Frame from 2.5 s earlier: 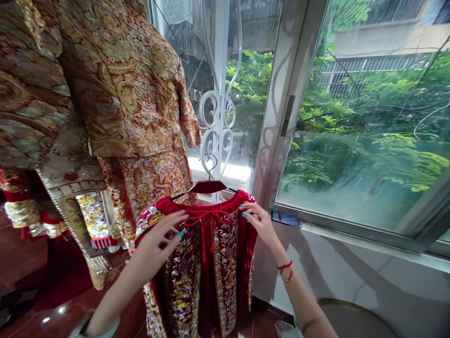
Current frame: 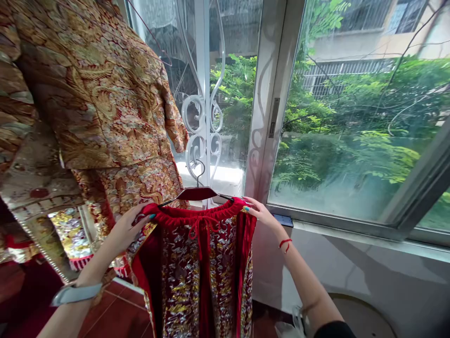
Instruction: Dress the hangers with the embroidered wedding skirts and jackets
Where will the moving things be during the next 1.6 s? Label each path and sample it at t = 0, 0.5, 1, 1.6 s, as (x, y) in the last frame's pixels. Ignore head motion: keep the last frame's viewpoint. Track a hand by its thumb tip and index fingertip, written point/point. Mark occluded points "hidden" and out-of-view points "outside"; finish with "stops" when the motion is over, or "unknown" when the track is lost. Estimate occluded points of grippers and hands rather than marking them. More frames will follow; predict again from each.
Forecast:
right hand: (244, 210)/(240, 200) (258, 207)/(246, 205) (256, 215)/(248, 206) (256, 212)/(251, 205)

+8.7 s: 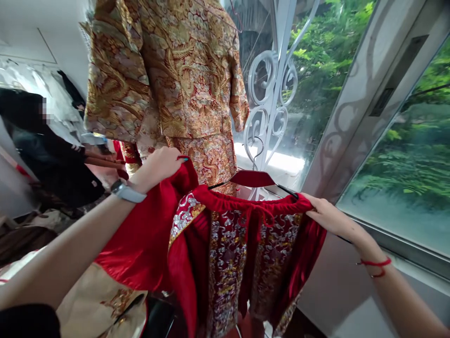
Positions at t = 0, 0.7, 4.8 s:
red embroidered skirt: (243, 258) (254, 262) (271, 280)
red and gold embroidered jacket: (148, 235) (188, 243) (224, 242)
dark hanger with metal hook: (252, 178) (248, 179) (251, 168)
left hand: (184, 159)/(179, 165) (216, 187)/(216, 191) (211, 193)/(213, 187)
right hand: (308, 210)/(291, 204) (304, 223)/(296, 221) (338, 183)/(325, 184)

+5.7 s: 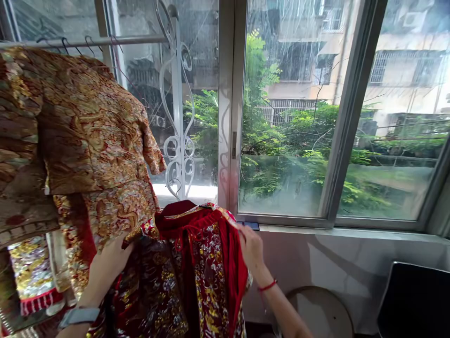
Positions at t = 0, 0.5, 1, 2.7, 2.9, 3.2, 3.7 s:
red and gold embroidered jacket: (165, 282) (163, 287) (155, 280) (164, 269) (164, 266) (158, 268) (165, 269)
left hand: (132, 239)/(128, 232) (158, 234)/(147, 216) (207, 208)/(204, 204) unknown
right hand: (239, 232)/(231, 226) (221, 230)/(222, 212) (217, 233)/(217, 216) (202, 267)/(196, 245) (197, 278)/(192, 252) (220, 222)/(221, 206) (211, 217)/(213, 207)

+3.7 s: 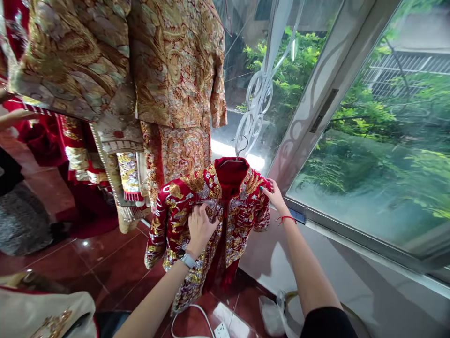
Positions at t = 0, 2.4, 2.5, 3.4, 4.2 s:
red and gold embroidered jacket: (210, 216) (214, 225) (215, 226) (219, 229) (221, 229)
left hand: (214, 218)/(206, 205) (210, 322)/(206, 312) (208, 328)/(205, 318) (207, 333)/(203, 323) (206, 337)/(202, 329)
right hand: (262, 188)/(266, 178) (219, 308)/(219, 304) (219, 319)/(219, 310) (215, 332)/(219, 312) (213, 326)/(218, 310)

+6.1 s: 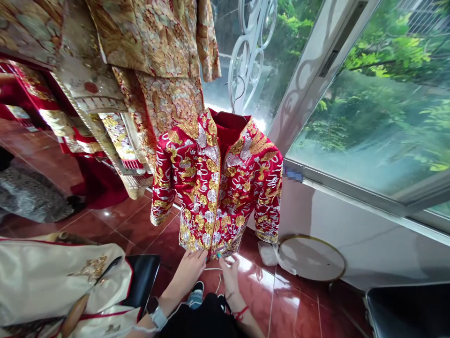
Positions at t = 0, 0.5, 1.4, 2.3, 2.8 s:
left hand: (202, 260)/(209, 259) (207, 260)/(214, 257) (205, 264)/(210, 261) (212, 232)/(214, 230) (215, 199)/(216, 198)
right hand: (220, 255)/(224, 253) (214, 254)/(215, 260) (210, 260)/(213, 266) (216, 224)/(219, 231) (216, 190)/(220, 198)

